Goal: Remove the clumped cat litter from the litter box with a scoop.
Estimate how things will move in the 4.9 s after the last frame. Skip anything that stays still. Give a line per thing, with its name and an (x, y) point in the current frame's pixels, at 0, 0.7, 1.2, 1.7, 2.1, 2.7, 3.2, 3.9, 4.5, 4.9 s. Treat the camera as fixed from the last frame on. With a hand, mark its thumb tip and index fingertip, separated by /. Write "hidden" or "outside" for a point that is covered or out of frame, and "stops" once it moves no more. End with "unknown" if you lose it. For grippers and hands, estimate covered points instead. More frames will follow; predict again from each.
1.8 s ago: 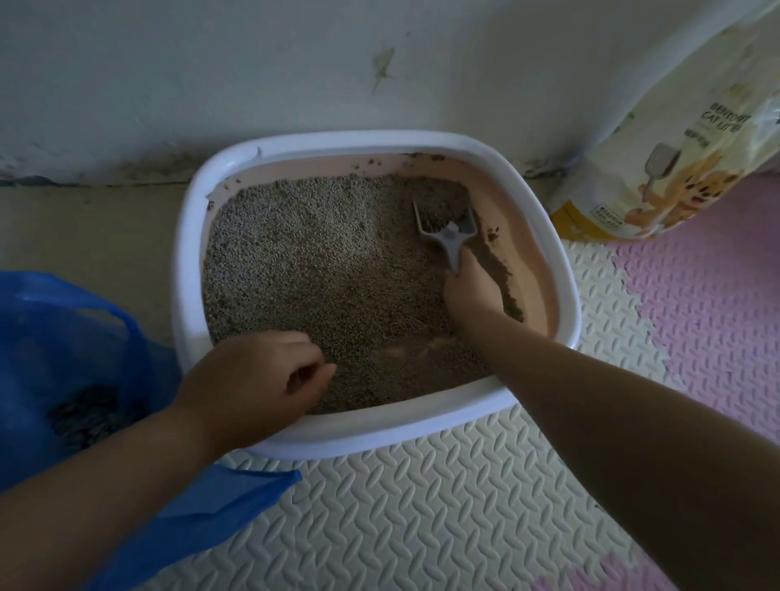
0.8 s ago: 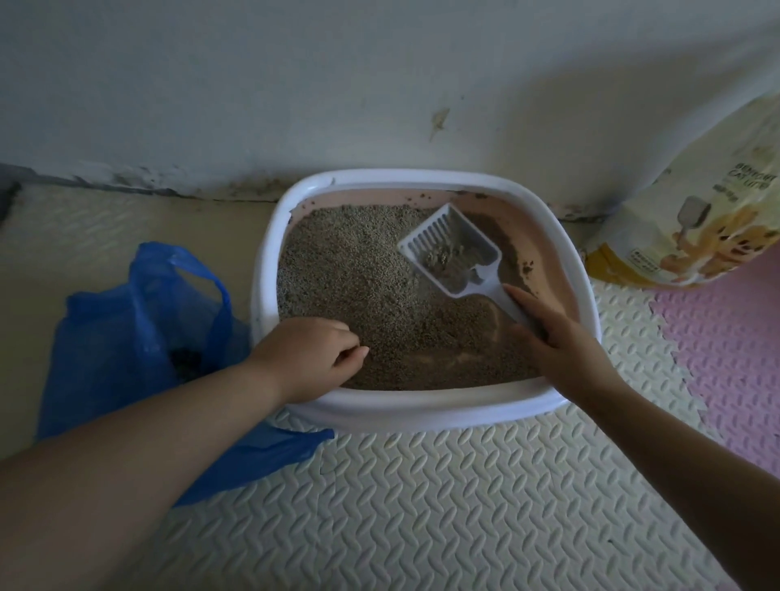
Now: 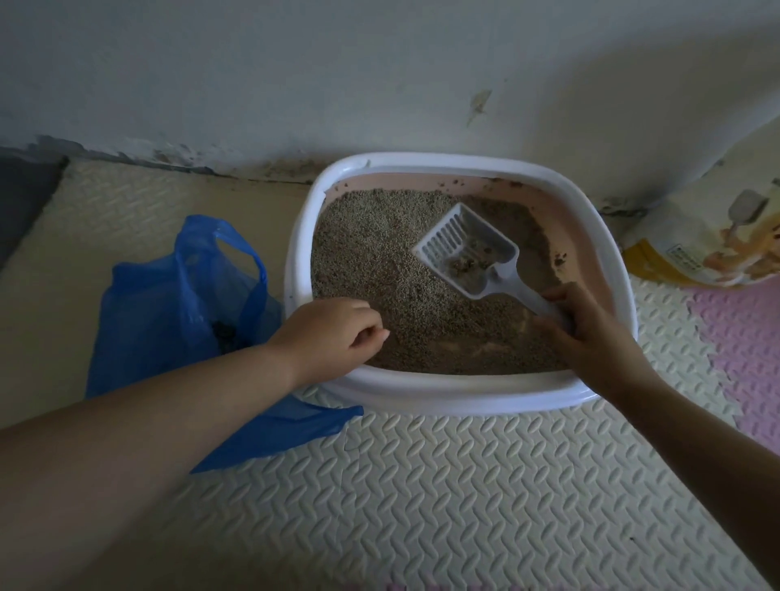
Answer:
gray slotted litter scoop: (495, 273) (324, 308) (243, 328) (206, 331) (222, 330) (426, 292) (543, 276) (548, 276) (549, 285) (497, 299)
blue plastic bag: (195, 341) (195, 341) (204, 378) (198, 378) (189, 378) (201, 344) stops
left hand: (386, 331)/(370, 341) (154, 358)/(195, 333) (137, 376)/(147, 378) (128, 374)/(142, 378) (132, 372)/(145, 374) (230, 346)/(255, 317) (358, 339)/(365, 337) (359, 335)/(360, 346) stops
right hand: (534, 321)/(539, 304) (384, 319)/(371, 295) (299, 322)/(293, 296) (252, 324)/(234, 306) (270, 325)/(258, 305) (484, 293)/(483, 275) (604, 261)/(594, 250) (581, 262)/(582, 239) (584, 277)/(591, 256) (539, 293)/(551, 280)

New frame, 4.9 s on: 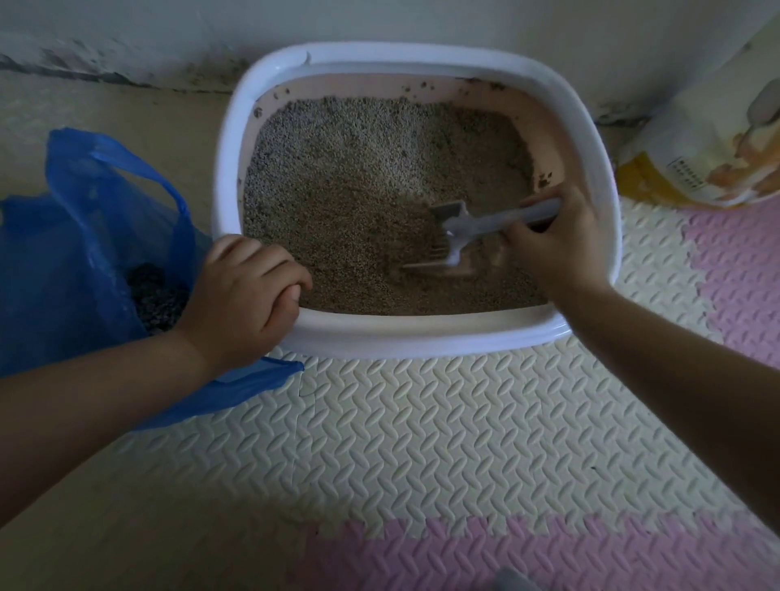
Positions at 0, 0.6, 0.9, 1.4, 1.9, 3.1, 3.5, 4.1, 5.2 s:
gray slotted litter scoop: (463, 228) (357, 213) (362, 228) (423, 201) (430, 190) (391, 245) (333, 225) (391, 183) (425, 192)
left hand: (294, 274)/(302, 285) (296, 276)/(300, 285) (296, 276)/(296, 287) (290, 273)/(288, 232) (282, 260)/(253, 190) (253, 257)/(237, 186) (251, 257)/(237, 188) (254, 259)/(233, 181) (261, 258)/(230, 182)
right hand: (512, 218)/(526, 202) (400, 205)/(415, 208) (401, 243)/(413, 244) (472, 243)/(485, 249) (480, 235)/(488, 240) (425, 235)/(411, 230) (368, 216)/(374, 217) (435, 216)/(437, 210) (477, 226)/(475, 213)

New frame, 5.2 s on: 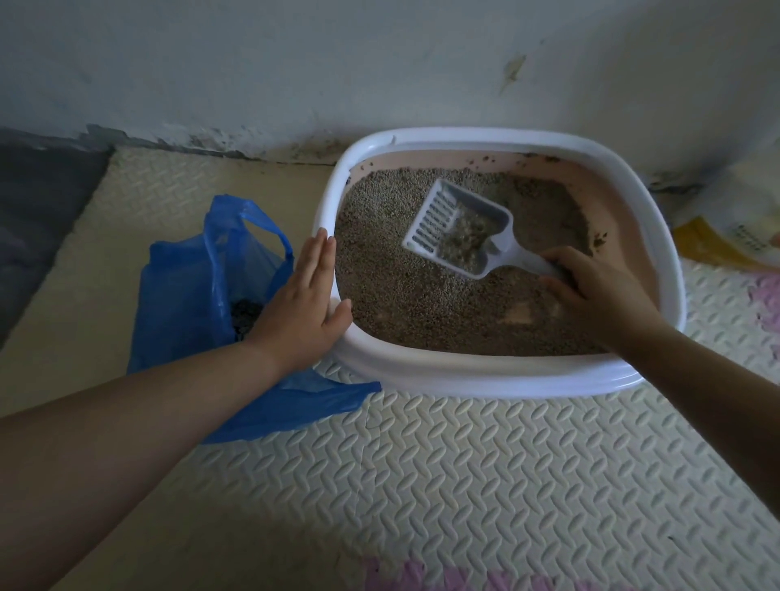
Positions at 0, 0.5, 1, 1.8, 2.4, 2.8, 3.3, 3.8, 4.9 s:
gray slotted litter scoop: (492, 246) (480, 266) (429, 274) (278, 296) (286, 299) (313, 305) (431, 284) (474, 288) (463, 328)
blue plastic bag: (219, 317) (219, 317) (219, 317) (178, 355) (185, 357) (190, 362) (208, 351) (241, 348) (250, 341)
left hand: (350, 297)/(332, 234) (354, 298)/(334, 235) (253, 329)/(259, 306) (154, 351)/(160, 356) (164, 352)/(169, 356) (170, 359)/(175, 363) (189, 340)/(196, 348) (289, 358)/(289, 361) (314, 356)/(308, 367)
right hand: (541, 277)/(538, 265) (533, 287)/(535, 273) (479, 295)/(471, 277) (293, 292)/(273, 281) (323, 295)/(303, 292) (346, 304)/(334, 299) (457, 316)/(459, 285) (510, 322)/(498, 300) (453, 393)/(466, 338)

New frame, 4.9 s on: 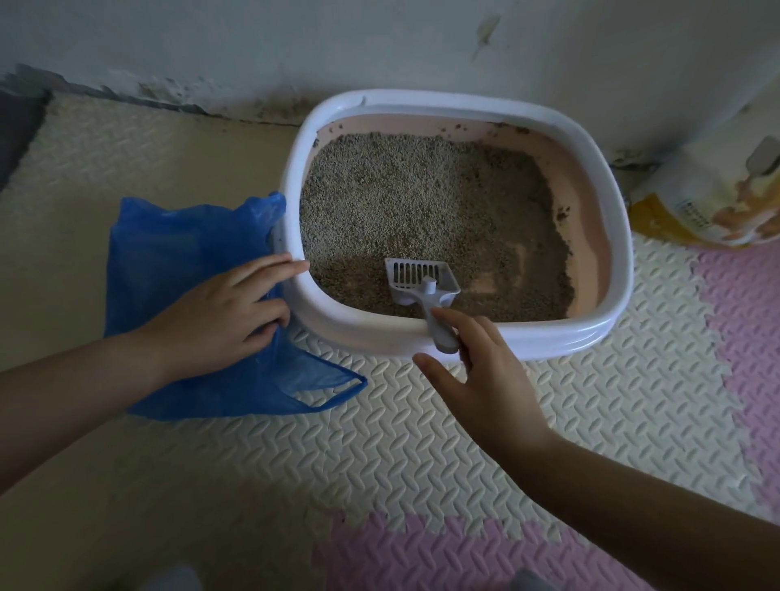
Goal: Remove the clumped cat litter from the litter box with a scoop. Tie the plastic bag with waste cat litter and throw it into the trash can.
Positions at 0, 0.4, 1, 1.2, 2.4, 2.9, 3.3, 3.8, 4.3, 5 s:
blue plastic bag: (213, 305) (213, 305) (194, 317) (190, 322) outside outside outside outside outside outside
left hand: (279, 322)/(273, 333) (244, 301)/(269, 277) (253, 214)/(238, 206) (231, 215)/(197, 228) outside outside outside outside outside outside
right hand: (415, 356)/(429, 304) (329, 404)/(334, 341) (314, 394)/(308, 357) (324, 381)/(322, 373) outside outside outside outside outside outside

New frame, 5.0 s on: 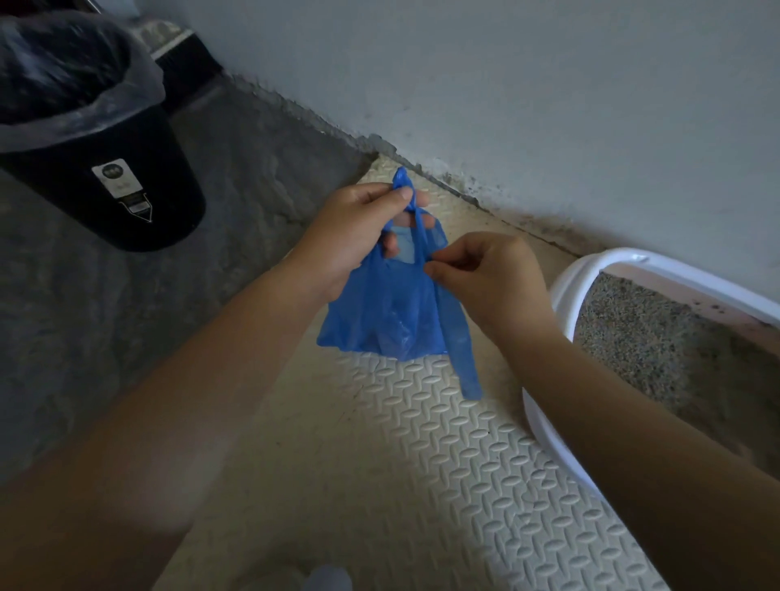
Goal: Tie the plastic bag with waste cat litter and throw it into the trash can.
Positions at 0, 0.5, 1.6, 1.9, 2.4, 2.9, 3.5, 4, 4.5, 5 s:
left hand: (405, 190)/(423, 206) (401, 188)/(420, 203) (400, 199)/(416, 206) (400, 203)/(418, 208) (399, 203)/(417, 211) (403, 206)/(421, 213) (363, 207)/(380, 207) (290, 250)/(299, 250) (362, 212)/(371, 223) (423, 229)/(425, 195)
right hand: (428, 266)/(431, 266) (424, 247)/(425, 207) (426, 239)/(414, 220) (427, 240)/(414, 239) (441, 237)/(442, 227) (443, 235)/(444, 231) (509, 233)/(505, 241) (552, 278)/(547, 289) (524, 221)/(516, 231) (445, 226)/(429, 218)

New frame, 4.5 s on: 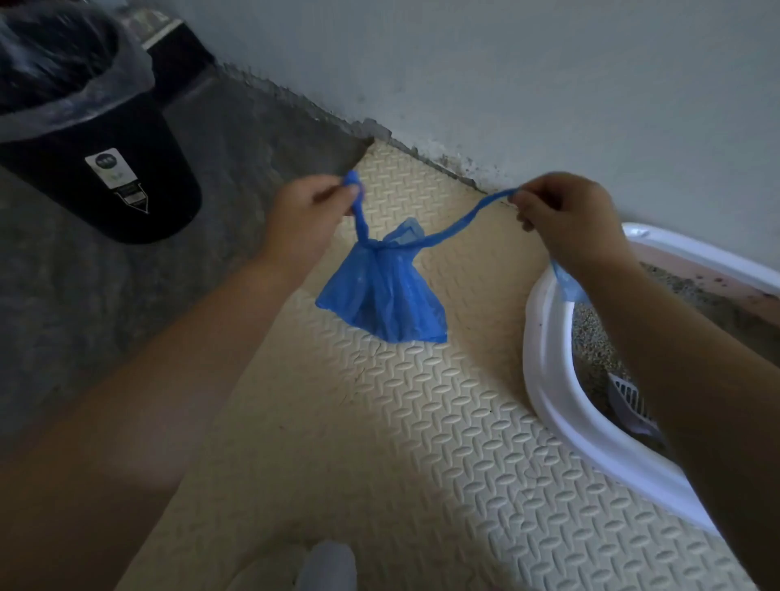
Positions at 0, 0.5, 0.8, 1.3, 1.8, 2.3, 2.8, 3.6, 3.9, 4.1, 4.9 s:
blue plastic bag: (385, 283) (394, 284) (391, 286) (392, 286) (418, 291) (434, 320) (437, 311) hidden hidden hidden hidden
left hand: (355, 189)/(364, 200) (417, 204)/(418, 170) (421, 211)/(440, 194) (415, 202)/(429, 198) (445, 207)/(462, 201) (418, 217)/(431, 215) (421, 181)/(431, 151) unknown
right hand: (519, 193)/(512, 204) (439, 200)/(422, 193) (442, 206)/(427, 196) (456, 208)/(442, 204) (457, 237)/(461, 206) (426, 257)/(416, 262) (417, 211)/(407, 219) unknown

